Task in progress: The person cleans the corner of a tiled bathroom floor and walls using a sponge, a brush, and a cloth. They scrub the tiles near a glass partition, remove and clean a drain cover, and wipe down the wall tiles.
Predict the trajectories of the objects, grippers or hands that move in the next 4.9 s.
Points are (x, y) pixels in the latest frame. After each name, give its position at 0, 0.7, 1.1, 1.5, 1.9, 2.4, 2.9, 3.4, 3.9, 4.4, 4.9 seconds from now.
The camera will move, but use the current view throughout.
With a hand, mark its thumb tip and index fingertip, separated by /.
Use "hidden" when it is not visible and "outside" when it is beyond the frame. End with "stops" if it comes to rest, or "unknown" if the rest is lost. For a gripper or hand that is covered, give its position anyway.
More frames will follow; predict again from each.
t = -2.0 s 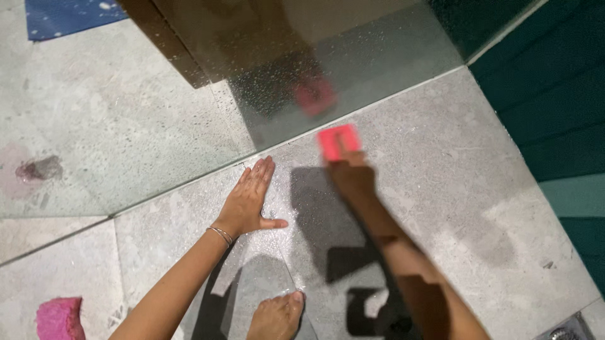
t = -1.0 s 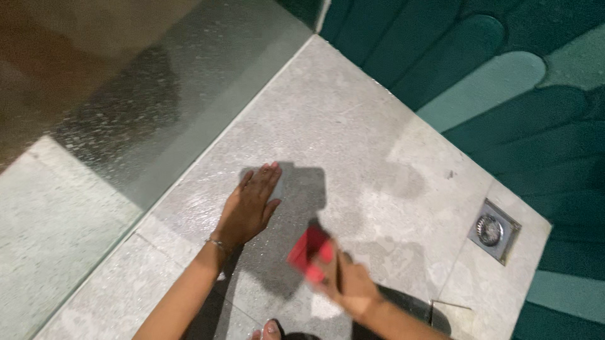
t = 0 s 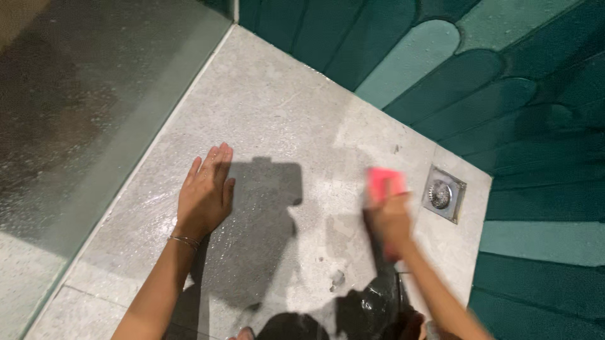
red scrub brush: (386, 187) (394, 173) (362, 148) (368, 126) (444, 172) (259, 51) (334, 264) (395, 140) (448, 172) (467, 174) (456, 189)
left hand: (231, 180)/(228, 150) (235, 173)/(234, 144) (227, 169)/(226, 140) (223, 158)/(218, 125) (220, 151)/(211, 117) (217, 149)/(191, 116) (223, 139)/(199, 102) (234, 131)/(202, 90) (224, 123)/(201, 81) (238, 112)/(223, 63) (247, 102)/(235, 53)
right hand: (362, 191)/(372, 189) (368, 172)/(386, 164) (358, 158)/(363, 157) (354, 135)/(376, 123) (433, 166)/(466, 166) (240, 64)/(261, 32) (332, 272)/(347, 252) (382, 161)/(395, 141) (434, 193)/(441, 170) (454, 184)/(451, 173) (443, 211)/(441, 188)

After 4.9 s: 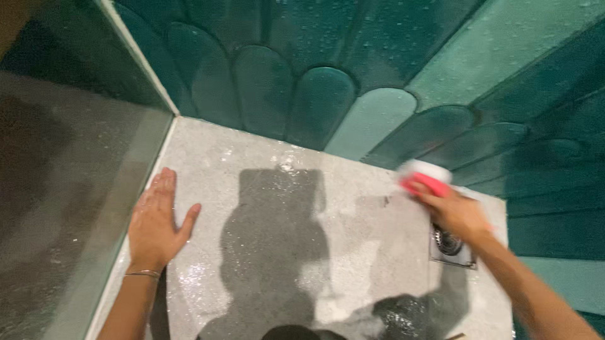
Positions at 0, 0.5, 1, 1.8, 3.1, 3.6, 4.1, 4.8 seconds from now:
red scrub brush: (425, 180) (283, 156) (206, 145) (143, 139) (485, 222) (498, 227) (539, 250) (543, 236)
left hand: (197, 205)/(169, 169) (180, 195)/(149, 165) (169, 199)/(142, 171) (171, 195)/(128, 168) (268, 196)/(243, 161) (295, 203)/(270, 168) (408, 248)/(407, 208) (408, 248)/(404, 206)
right hand: (426, 205)/(413, 186) (289, 177)/(279, 166) (217, 171)/(198, 158) (157, 169)/(136, 153) (471, 244)/(469, 219) (487, 241)/(504, 220) (517, 251)/(534, 245) (549, 235)/(524, 233)

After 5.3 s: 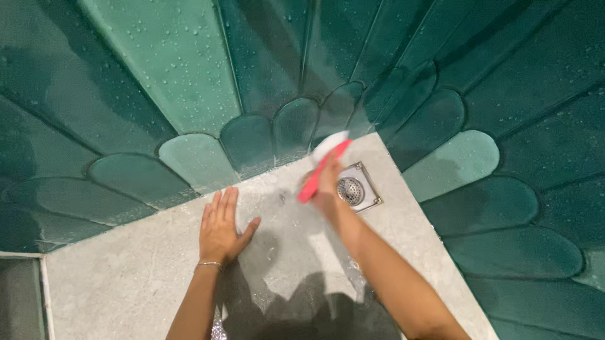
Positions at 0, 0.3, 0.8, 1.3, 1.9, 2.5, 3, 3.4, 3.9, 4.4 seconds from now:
red scrub brush: (328, 158) (339, 165) (431, 236) (398, 171) (393, 146) (456, 283) (485, 306) (439, 238) (481, 284) (402, 248)
left hand: (257, 220)/(232, 189) (255, 220)/(229, 188) (258, 222)/(236, 189) (258, 223)/(237, 189) (261, 224)/(239, 191) (219, 244)/(198, 217) (234, 267)/(210, 241) (343, 274)/(335, 236) (358, 250)/(359, 230) (371, 208)/(368, 200)
right hand: (336, 155)/(326, 161) (338, 173)/(349, 160) (415, 256)/(419, 239) (389, 195)/(392, 179) (380, 167)/(385, 161) (443, 310)/(445, 295) (465, 336)/(470, 314) (435, 271)/(434, 252) (485, 313)/(494, 274) (395, 271)/(412, 242)

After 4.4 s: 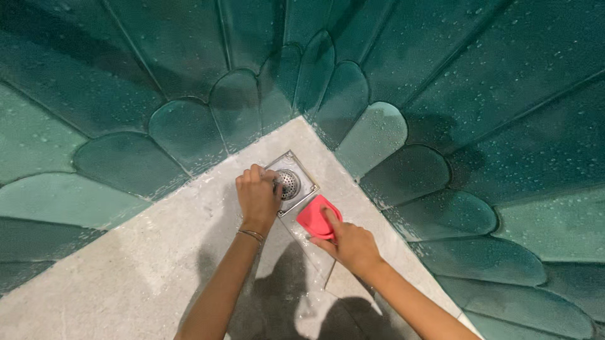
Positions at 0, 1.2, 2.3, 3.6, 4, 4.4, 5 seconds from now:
left hand: (282, 185)/(276, 178) (266, 181)/(265, 183) (272, 178)/(272, 177) (273, 177)/(275, 180) (275, 179)/(277, 177) (270, 172)/(272, 174) (271, 192)/(271, 183)

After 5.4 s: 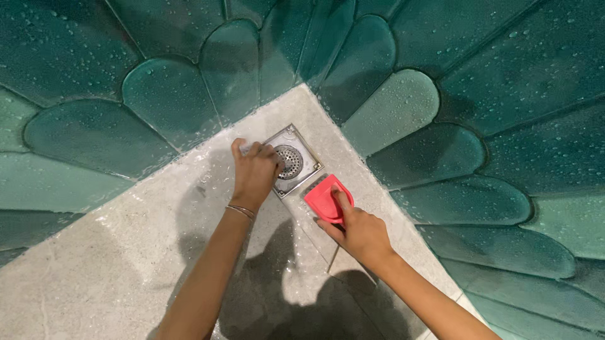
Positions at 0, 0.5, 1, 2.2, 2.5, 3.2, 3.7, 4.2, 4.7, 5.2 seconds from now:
red scrub brush: (328, 198) (327, 197) (329, 197) (324, 196) (325, 196) (325, 195) (325, 194) (325, 193) (325, 194) (295, 158)
left hand: (279, 165)/(279, 169) (273, 167)/(274, 160) (285, 151)/(285, 153) (281, 168)/(283, 160) (286, 173)/(282, 158) (287, 168)/(286, 167) (291, 169)/(285, 165) (284, 163)/(286, 162) (278, 145)/(275, 146) (217, 179)/(213, 159)
right hand: (319, 224)/(338, 193) (318, 223)/(337, 191) (320, 223)/(338, 191) (317, 222)/(335, 188) (317, 223)/(334, 189) (317, 221)/(334, 188) (318, 221)/(335, 186) (317, 220)/(335, 186) (318, 220)/(336, 185) (287, 188)/(305, 159)

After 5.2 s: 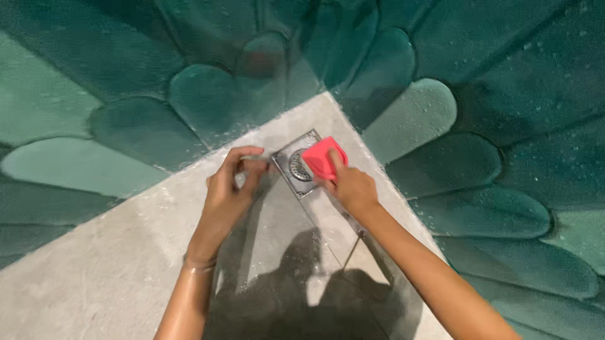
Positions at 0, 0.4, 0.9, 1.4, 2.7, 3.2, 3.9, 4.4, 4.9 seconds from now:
red scrub brush: (324, 158) (303, 167) (297, 170) (306, 156) (295, 155) outside outside outside (204, 206)
left hand: (261, 165)/(258, 149) (134, 238)/(134, 208) (177, 237)/(174, 209) (208, 235)/(209, 212) outside outside outside outside outside
right hand: (316, 184)/(333, 159) (295, 183)/(305, 154) (286, 187)/(295, 158) (305, 179)/(305, 156) (271, 170)/(289, 146) outside outside outside (206, 236)/(210, 189)

